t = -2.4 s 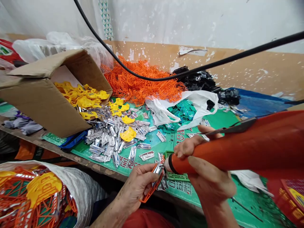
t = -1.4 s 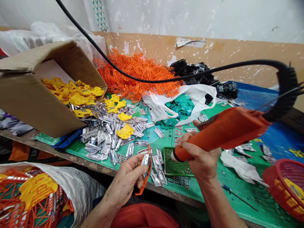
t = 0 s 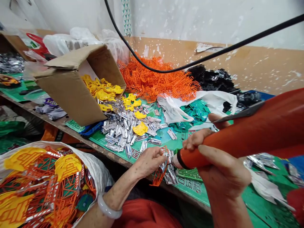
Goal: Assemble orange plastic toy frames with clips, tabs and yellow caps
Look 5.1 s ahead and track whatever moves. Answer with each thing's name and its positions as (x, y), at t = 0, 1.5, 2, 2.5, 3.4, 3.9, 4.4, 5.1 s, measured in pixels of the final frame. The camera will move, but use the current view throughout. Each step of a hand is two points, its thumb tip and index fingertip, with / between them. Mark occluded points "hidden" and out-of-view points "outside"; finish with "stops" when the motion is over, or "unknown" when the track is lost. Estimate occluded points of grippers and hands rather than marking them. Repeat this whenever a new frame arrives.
orange electric screwdriver: (245, 136) (238, 141) (254, 144) (280, 117) outside stops
orange plastic toy frame: (161, 168) hidden (162, 169) (155, 166) (148, 165) (153, 170) (158, 171) (158, 169)
silver clip: hidden hidden hidden hidden (167, 176) (173, 173) (171, 163) (166, 165)
right hand: (199, 144)/(210, 124) (175, 151)/(180, 151) (187, 149)/(200, 130) (212, 156)/(255, 145) (170, 178)/(170, 181) (175, 173)/(177, 181) (175, 172)/(172, 177) (169, 171)/(169, 170)

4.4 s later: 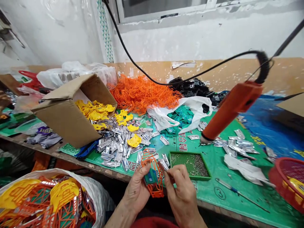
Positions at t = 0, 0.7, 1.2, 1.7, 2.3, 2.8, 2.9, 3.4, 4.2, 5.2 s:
orange plastic toy frame: (153, 176) (153, 174) (161, 167) (169, 164) (170, 166) (173, 168) (174, 169) (175, 169) (174, 170) (168, 200)
silver clip: (164, 166) (159, 169) (165, 172) (170, 175) (170, 177) (170, 183) (170, 183) (170, 180) (171, 184) (170, 192)
left hand: (153, 165)/(153, 160) (152, 171)/(153, 158) (164, 179)/(171, 171) (168, 174)/(174, 173) (166, 178)/(171, 176) (167, 184)/(175, 183) (167, 184)/(175, 183) (162, 182)/(172, 174) (163, 185)/(171, 185) (170, 212)/(179, 226)
right hand: (169, 173)/(166, 179) (162, 173)/(164, 173) (169, 177)/(165, 178) (171, 176)/(172, 169) (175, 179)/(173, 179) (182, 184)/(177, 182) (182, 185)/(178, 183) (184, 186)/(177, 180) (183, 190)/(175, 184) (175, 209)/(179, 216)

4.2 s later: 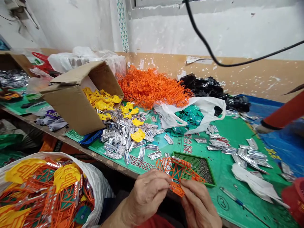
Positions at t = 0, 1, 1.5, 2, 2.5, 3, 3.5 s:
orange electric screwdriver: (286, 114) (286, 114) (286, 114) (269, 96) (236, 97) (226, 135) (225, 139)
orange plastic toy frame: (177, 173) (169, 203) (163, 182) (161, 171) (160, 171) (160, 172) (161, 174)
silver clip: (173, 186) (171, 195) (162, 178) (161, 168) (160, 166) (160, 167) (161, 170)
left hand: (164, 186)/(174, 189) (169, 215)/outside (162, 181)/(155, 196) (160, 170)/(159, 184) (163, 168)/(165, 179) (162, 169)/(165, 178) (164, 171)/(166, 181)
right hand: (185, 194)/(178, 188) (176, 214)/(178, 222) unknown

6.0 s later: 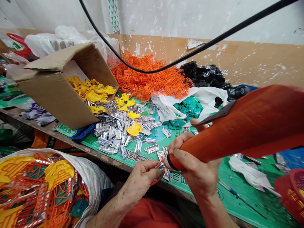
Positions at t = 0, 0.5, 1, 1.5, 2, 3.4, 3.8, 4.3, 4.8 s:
orange electric screwdriver: (240, 130) (247, 142) (245, 139) (237, 140) (234, 141) (233, 137) (232, 137) (230, 136) (229, 138)
orange plastic toy frame: (159, 172) (154, 177) (154, 167) stops
silver clip: (160, 166) (158, 165) (152, 159) (152, 159) (153, 158) stops
left hand: (163, 172)/(164, 179) (161, 169)/(165, 173) (155, 161)/(158, 162) (154, 161)/(153, 164) (156, 158)/(157, 162) (160, 156)/(153, 162) (159, 157)/(153, 162) (160, 157)/(154, 161) (159, 157)/(155, 159)
right hand: (174, 149)/(179, 146) (181, 152)/(199, 128) (189, 150)/(196, 141) (186, 151)/(189, 151) (184, 151)/(187, 151) (186, 147)/(189, 147) stops

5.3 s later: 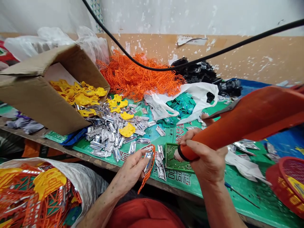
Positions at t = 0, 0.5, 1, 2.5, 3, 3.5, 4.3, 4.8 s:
orange electric screwdriver: (242, 122) (210, 122) (207, 124) (211, 126) (204, 131) (262, 111) (251, 114) (258, 114)
orange plastic toy frame: (148, 168) (150, 173) hidden hidden hidden hidden (161, 157) (162, 154)
left hand: (150, 158)/(153, 154) (153, 158)/(155, 165) unknown
right hand: (187, 140)/(192, 138) (167, 142)/(177, 123) (158, 152)/(164, 148) (148, 160)/(153, 153) (143, 162)/(147, 154) (183, 141)/(191, 122) (193, 134)/(199, 132) (196, 134)/(199, 133)

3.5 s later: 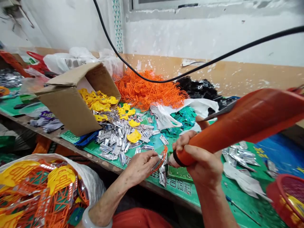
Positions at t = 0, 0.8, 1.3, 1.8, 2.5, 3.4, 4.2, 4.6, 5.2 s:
orange electric screwdriver: (240, 125) (238, 128) (244, 129) (252, 126) (242, 126) (248, 118) hidden hidden (232, 124)
orange plastic toy frame: hidden (165, 163) (166, 160) (163, 163) (161, 162) (158, 162) (141, 163) (132, 159) (146, 169)
yellow plastic cap: (134, 136) (134, 136) (134, 136) (134, 136) (134, 136) (134, 136) (134, 136) (133, 138) (157, 162)
right hand: (186, 145)/(192, 130) (194, 141)/(199, 140) (197, 142)/(199, 141) (197, 140)/(200, 139) (192, 141)/(205, 117) (190, 134)/(193, 134) (173, 136)/(170, 126) (131, 142)/(132, 138) (150, 166)/(157, 161)

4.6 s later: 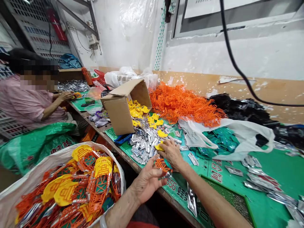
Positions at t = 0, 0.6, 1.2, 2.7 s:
orange plastic toy frame: (162, 168) (178, 183) (185, 186) (182, 186)
yellow plastic cap: (160, 147) (190, 180) (193, 187) (204, 202)
left hand: (163, 173)/(161, 157) (178, 173)/(184, 172) (179, 197)/(197, 176) (193, 213)/(210, 204)
right hand: (157, 151)/(159, 148) (181, 182)/(189, 179) (186, 200)/(186, 175) (187, 215)/(206, 183)

